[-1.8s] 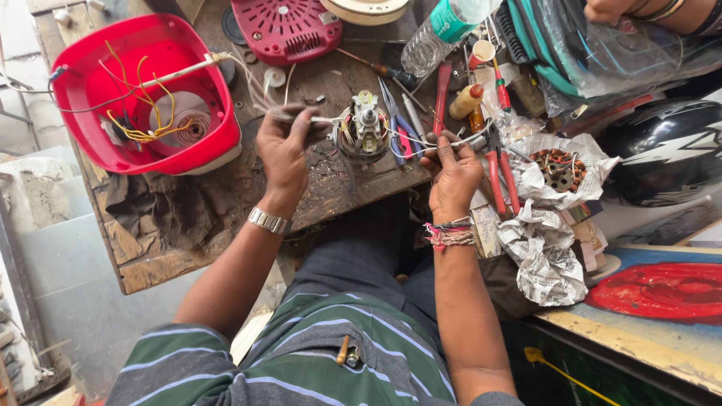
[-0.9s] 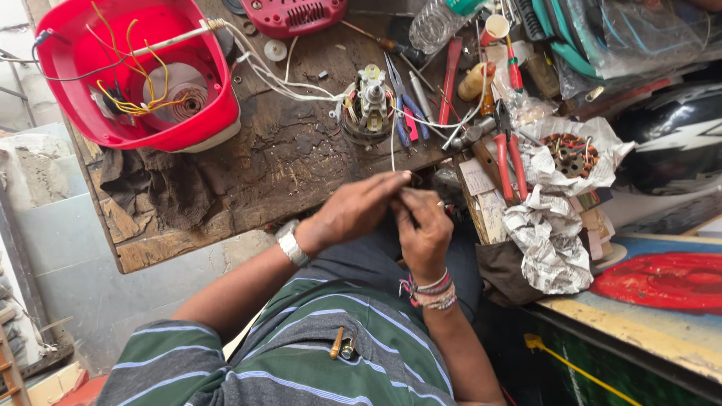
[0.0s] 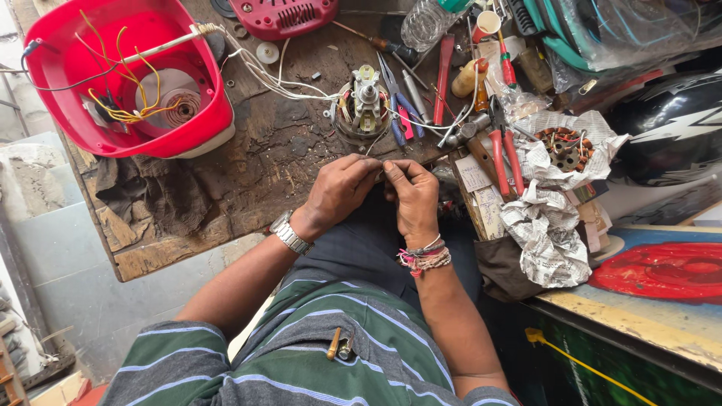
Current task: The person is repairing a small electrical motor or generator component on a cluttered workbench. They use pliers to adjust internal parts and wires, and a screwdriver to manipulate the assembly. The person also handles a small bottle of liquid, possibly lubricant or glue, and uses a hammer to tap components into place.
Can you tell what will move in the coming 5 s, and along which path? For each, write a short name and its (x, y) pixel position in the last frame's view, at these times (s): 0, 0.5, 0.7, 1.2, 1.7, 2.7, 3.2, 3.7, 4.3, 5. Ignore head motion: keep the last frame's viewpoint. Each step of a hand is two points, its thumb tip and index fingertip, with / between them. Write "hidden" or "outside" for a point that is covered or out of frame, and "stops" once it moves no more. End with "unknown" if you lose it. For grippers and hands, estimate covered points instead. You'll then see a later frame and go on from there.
blue-handled pliers: (396, 99) (396, 99) (396, 99) (393, 92) (397, 96) (414, 94) (414, 102) (409, 98) stops
pink-handled blade: (405, 122) (405, 122) (405, 122) (405, 122) (405, 122) (405, 122) (405, 121) (404, 120) (430, 134) (423, 200)
white motor lead wire: (373, 147) (374, 152) (387, 155) stops
left hand: (376, 174)/(379, 165) (376, 175)/(380, 163) (372, 191)/(363, 152) (351, 182)/(329, 145) (348, 174)/(326, 139) (353, 178)/(332, 143) (353, 183)/(332, 147) (347, 175)/(328, 145) (345, 170)/(333, 144) (383, 193)/(376, 163)
right hand: (388, 165)/(386, 166) (421, 151)/(420, 149) (411, 142)/(414, 134) (409, 134)/(419, 138) (409, 135)/(420, 137) (439, 109)/(452, 108) (416, 127)/(417, 129) (411, 130)/(414, 131) (429, 149)/(428, 155) (422, 195)/(413, 188)

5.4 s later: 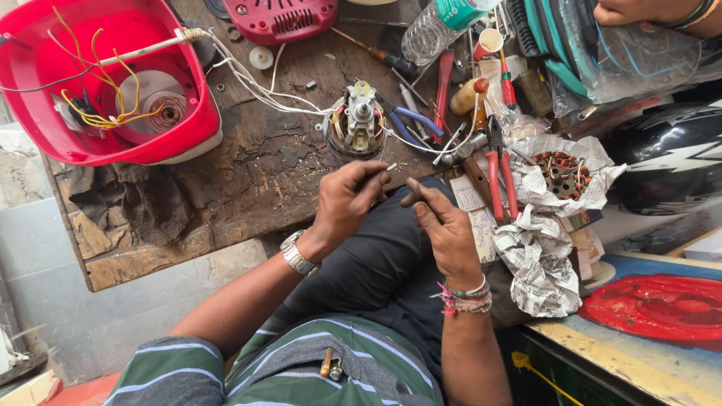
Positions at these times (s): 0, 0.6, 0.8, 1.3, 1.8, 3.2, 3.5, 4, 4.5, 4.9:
pink-handled blade: (414, 198) (409, 198) (411, 199) (447, 192) (422, 196) (436, 172) (409, 185) (392, 192) (401, 187) (404, 190)
right hand: (417, 204)/(411, 179) (403, 177)/(397, 165) (405, 177)/(400, 167) (442, 176)/(443, 160) (416, 172)/(413, 160) (435, 175)/(432, 170) (383, 203)/(418, 183) (375, 208)/(407, 198) (380, 193)/(408, 187) (393, 212)/(430, 201)

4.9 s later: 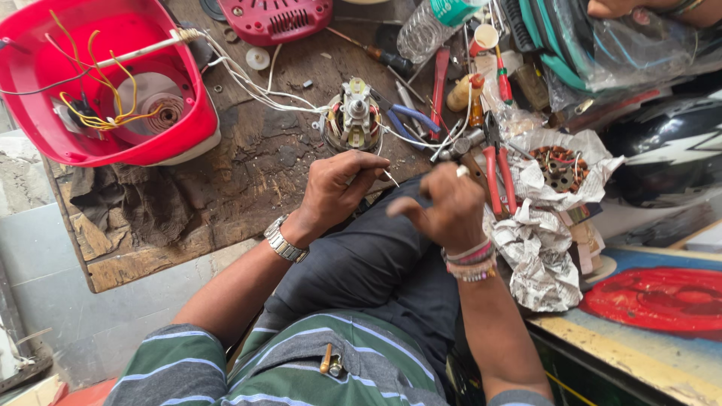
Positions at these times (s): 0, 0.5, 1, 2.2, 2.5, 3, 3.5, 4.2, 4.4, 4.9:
pink-handled blade: (401, 187) (405, 191) (410, 196) hidden hidden (398, 196) (431, 184) (402, 176) (413, 192) (466, 195)
white motor lead wire: (384, 167) (383, 159) (386, 159) (378, 147) (382, 156) (381, 155) (382, 160) (377, 159) (378, 162) (379, 151)
left hand: (375, 171)/(383, 161) (388, 188)/(397, 176) (392, 194)/(402, 182) (384, 188)/(387, 180) (388, 189)/(390, 180) (389, 190)/(391, 182) (390, 182)/(392, 168) (388, 185)/(386, 174) (387, 190)/(387, 179) (445, 159)/(431, 97)
right hand: (390, 209)/(426, 196) (380, 199)/(414, 193) (384, 205)/(415, 196) (377, 206)/(411, 194) (390, 214)/(436, 192) (379, 206)/(414, 195) (406, 177)/(421, 184) (399, 175)/(391, 185) (423, 165)/(415, 187) (479, 175)/(463, 160)

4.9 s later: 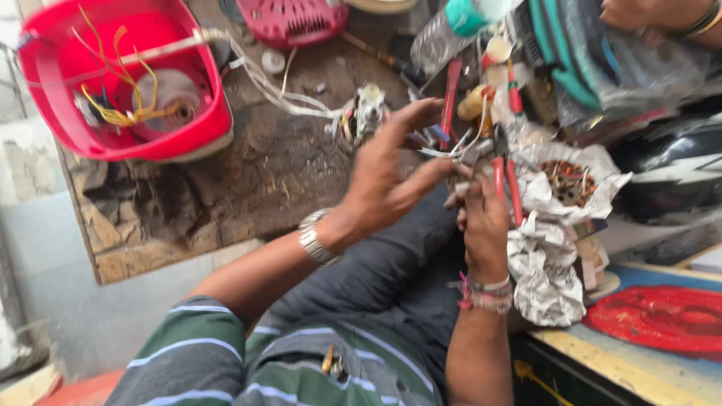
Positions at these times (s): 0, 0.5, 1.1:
pink-handled blade: (464, 201) (450, 214) (416, 203)
white motor lead wire: (447, 153) (406, 165) (395, 174)
left hand: (443, 165)/(430, 105) (396, 169)/(398, 163) (385, 179)/(387, 170)
right hand: (477, 181)/(461, 166) (461, 188)/(449, 173) (402, 182)/(402, 167)

